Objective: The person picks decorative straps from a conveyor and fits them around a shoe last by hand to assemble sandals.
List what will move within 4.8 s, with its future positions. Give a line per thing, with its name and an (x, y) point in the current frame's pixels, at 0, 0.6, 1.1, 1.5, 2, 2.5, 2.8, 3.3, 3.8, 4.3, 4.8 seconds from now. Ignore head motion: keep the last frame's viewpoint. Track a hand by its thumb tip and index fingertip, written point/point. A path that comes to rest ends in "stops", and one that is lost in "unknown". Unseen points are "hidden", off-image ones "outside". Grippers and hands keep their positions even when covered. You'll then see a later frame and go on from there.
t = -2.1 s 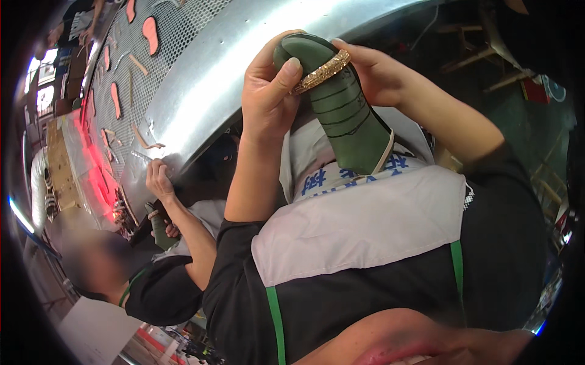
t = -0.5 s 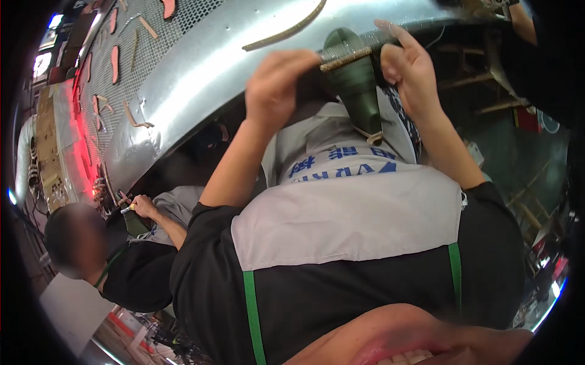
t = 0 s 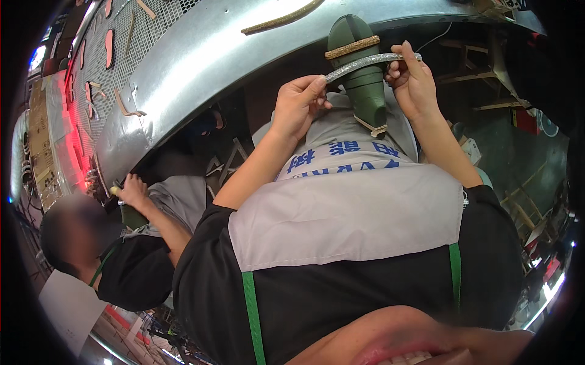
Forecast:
green shoe last: (360, 75) (366, 80) (337, 116) (334, 122) (344, 98) (347, 95) (347, 95) (347, 95) (361, 103) (365, 98) (348, 105)
gold glitter strap: (353, 47) (355, 49) (315, 64) (317, 77) (334, 70) (333, 66) (333, 66) (333, 66) (350, 52) (356, 57) (344, 96)
silver glitter strap: (367, 61) (361, 70) (335, 95) (330, 112) (340, 90) (342, 84) (342, 84) (342, 84) (354, 74) (359, 81) (350, 118)
rose-gold glitter strap: (283, 19) (283, 19) (283, 19) (283, 19) (285, 17) (375, 88) (364, 103) (355, 99) (359, 95) (365, 102) (360, 127)
pink and black sandal sole: hidden hidden hidden hidden hidden hidden hidden hidden hidden (344, 117) (340, 56)
left hand: (320, 78)/(330, 80) (327, 78)/(339, 70) (281, 59)/(299, 15) (282, 76)/(311, 35) (253, 35)/(246, 27) (329, 112)/(325, 106) (312, 118)/(315, 112) (310, 109)/(315, 122) (323, 113)/(328, 118) (328, 112)/(335, 121) (320, 148)/(316, 55)
right hand: (405, 46)/(392, 48) (378, 50)/(361, 52) (376, 70)/(359, 69) (347, 61)/(316, 83) (367, 99)/(354, 80) (380, 74)/(373, 70) (403, 88)/(392, 88) (406, 78)/(388, 79) (370, 91)/(343, 93) (359, 105)/(337, 111) (348, 90)/(329, 83)

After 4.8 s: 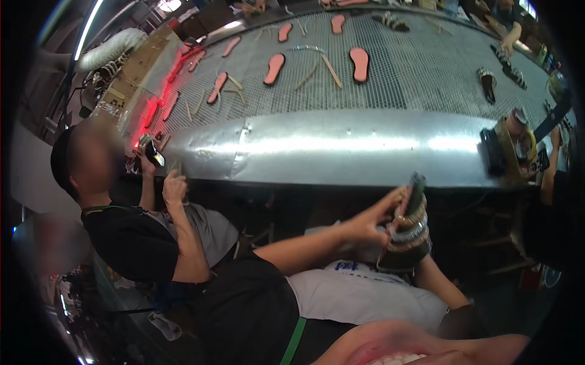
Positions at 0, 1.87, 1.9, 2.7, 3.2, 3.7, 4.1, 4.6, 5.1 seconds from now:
green shoe last: (408, 228) (415, 273) (414, 273) (405, 255) (417, 203) (409, 203) (401, 208) (369, 218) (382, 233)
gold glitter strap: (410, 219) (409, 235) (406, 236) (311, 180) (382, 72) (382, 72) hidden hidden hidden
silver glitter strap: (409, 235) (407, 251) (404, 252) (329, 191) (384, 79) (384, 79) hidden hidden hidden
rose-gold glitter strap: (409, 245) (424, 268) (424, 269) (342, 198) (385, 86) (385, 86) hidden hidden hidden
pink and black sandal sole: (413, 193) (419, 265) (418, 265) (332, 207) (362, 122) stops
pink and black sandal sole: (274, 68) (274, 68) (274, 68) (274, 68) (274, 68) (306, 86) (383, 258) hidden hidden
left hand: (387, 245)/(402, 187) (412, 273)/(417, 225) (410, 274)/(419, 226) (349, 208)/(341, 175) (370, 91)/(365, 88) (303, 96)/(301, 102) (386, 246)/(386, 205) (367, 212)/(377, 204) (372, 226)/(397, 228)
right hand: (408, 219)/(396, 211) (426, 265)/(408, 256) (426, 267)/(407, 258) (409, 281)/(414, 261) (428, 230)/(439, 212) (420, 227)/(433, 208) (413, 228)/(421, 210) (395, 261)/(408, 257) (388, 252)/(392, 253)

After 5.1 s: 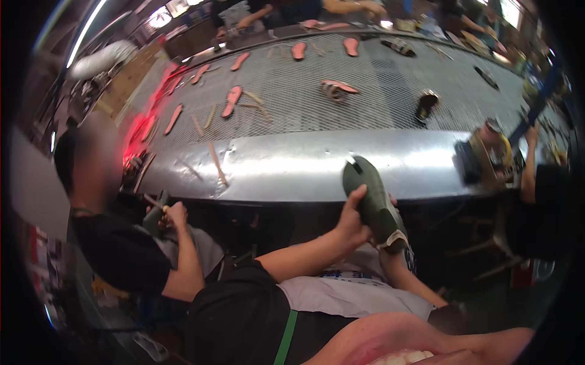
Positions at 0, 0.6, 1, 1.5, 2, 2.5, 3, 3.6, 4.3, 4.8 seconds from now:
green shoe last: (374, 203) (386, 218) (383, 221) (386, 222) (377, 221) (371, 221) (371, 221) (371, 221) (362, 227) (367, 231)
gold glitter strap: (254, 97) (254, 97) (254, 97) (254, 97) (274, 81) (378, 196) (374, 205) (369, 202) (374, 208) (375, 210)
rose-gold glitter strap: (258, 108) (258, 108) (258, 108) (258, 108) (278, 115) hidden hidden hidden hidden hidden
left hand: (365, 187)/(388, 192) (388, 223)/(395, 213) (381, 235)/(382, 229) (289, 97)/(279, 92) (275, 96)/(274, 92) (346, 201)/(350, 193) (343, 205)/(353, 212) (348, 205)/(355, 206) (356, 190)/(366, 172) (367, 197)/(377, 179)
right hand: (380, 228)/(385, 227) (382, 240)/(387, 217) (378, 244)/(379, 220) (377, 252)/(379, 226) (367, 249)/(366, 228) (400, 204)/(399, 193) (404, 204)/(398, 201) (401, 200)/(391, 198) (399, 199)/(387, 200) (386, 197)/(362, 202)

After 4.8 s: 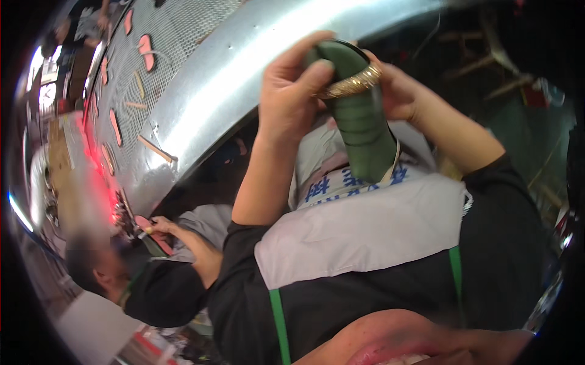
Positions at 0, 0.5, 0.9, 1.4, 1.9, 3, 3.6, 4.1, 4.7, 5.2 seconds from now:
green shoe last: (357, 109) (360, 95) (358, 98) (339, 92) (354, 120) (364, 98) (348, 112) (330, 126) (346, 105) (349, 100)
pink and black sandal sole: (346, 46) hidden hidden hidden hidden hidden hidden (288, 68) hidden hidden
gold glitter strap: (351, 84) (341, 66) (345, 74) (330, 70) hidden (349, 73) (321, 84) (300, 90) (328, 80) (337, 77)
rose-gold glitter strap: hidden (216, 11) (216, 11) (216, 11) (216, 11) (216, 11) (216, 11) (216, 11) (216, 11) outside
silver glitter strap: hidden (160, 54) (157, 50) (204, 88) (161, 107) (353, 90) (337, 108) (325, 106) (341, 97) (345, 92)
pink and black sandal sole: (146, 52) (146, 52) (146, 52) (208, 70) (227, 75) (223, 86) stops
left hand: (330, 65)/(330, 34) (237, 16)/(233, 6) (173, 49)/(171, 58) (225, 106)/(231, 105) (229, 140)/(234, 130) (324, 102)/(336, 99) (275, 99)/(318, 63) (267, 93)/(285, 55) (290, 13)/(293, 9) (265, 1)/outside
right hand: (358, 51)/(330, 72) (379, 70)/(352, 60) (376, 85)/(358, 70) (348, 71)/(341, 33) (255, 100)/(232, 73) (389, 68)/(374, 72) (352, 83)/(341, 90) (357, 77)/(345, 84) (369, 92)/(346, 86) (370, 92)/(351, 96)

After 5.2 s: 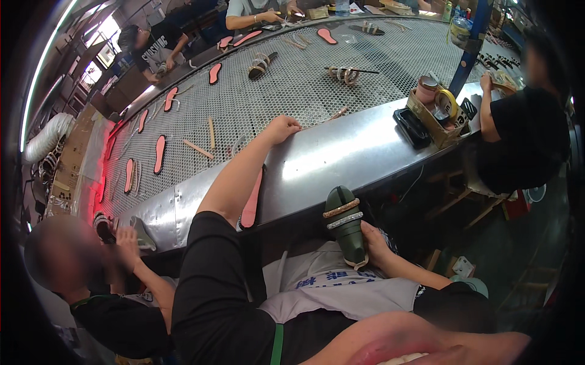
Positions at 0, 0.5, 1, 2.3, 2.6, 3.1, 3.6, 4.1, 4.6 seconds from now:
green shoe last: (346, 226) (345, 226) (346, 231) (358, 233) (354, 237) (323, 246) (315, 248) (343, 236) (322, 229)
pink and black sandal sole: hidden hidden hidden (341, 227) (333, 203) (328, 220) (330, 233) (310, 216) (292, 201)
gold glitter strap: (341, 208) (340, 209) (340, 210) (348, 197) (346, 216) (302, 210) (298, 217) (332, 215) (282, 188)
rose-gold glitter strap: (324, 120) (324, 90) (358, 218) (351, 228) (356, 249) (331, 241) (322, 251) (343, 241) (300, 207)
silver glitter strap: (345, 220) (343, 221) (343, 222) (352, 212) (351, 236) (315, 227) (312, 235) (336, 229) (290, 201)
left hand: (299, 130)/(300, 128) (312, 112)/(311, 112) (326, 234)/(328, 236) (330, 236)/(337, 239) (344, 249)/(343, 217) (274, 209)/(300, 186) (267, 215)/(290, 188) (319, 220)/(336, 198) (305, 216)/(299, 191)
right hand: (363, 221)/(348, 224) (362, 222)/(361, 211) (385, 205)/(377, 210) (354, 232)/(334, 236) (363, 222)/(344, 224) (356, 227)/(349, 230) (336, 228)/(329, 225) (351, 269)/(359, 237) (327, 256)/(335, 238)

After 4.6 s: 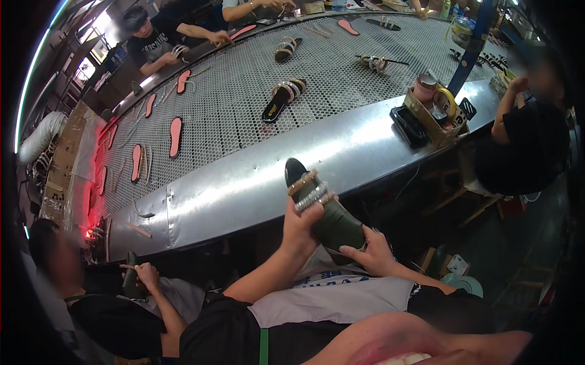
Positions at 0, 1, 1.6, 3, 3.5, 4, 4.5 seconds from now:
green shoe last: (336, 224) (368, 169) (330, 159) (312, 232) (319, 230) (321, 232) (311, 234)
pink and black sandal sole: (309, 196) (344, 88) stops
gold glitter strap: (303, 182) (338, 71) (338, 71) hidden hidden hidden hidden
rose-gold glitter strap: (320, 202) (339, 79) (339, 79) hidden hidden hidden hidden
silver glitter strap: (311, 195) (339, 75) (339, 75) hidden hidden hidden hidden
pink and black sandal sole: (175, 137) (175, 137) (197, 126) hidden hidden hidden hidden
left hand: (325, 210)/(315, 186) (266, 139)/(262, 129) (198, 142)/(191, 147) (301, 224)/(328, 224) (319, 235)/(327, 221) (275, 248)/(281, 244) (163, 169)/(161, 169)
right hand: (344, 249)/(349, 231) (383, 192)/(390, 174) (348, 175)/(353, 155) (354, 222)/(351, 214) (320, 254)/(314, 234) (322, 259)/(316, 230) (313, 263)/(306, 243)

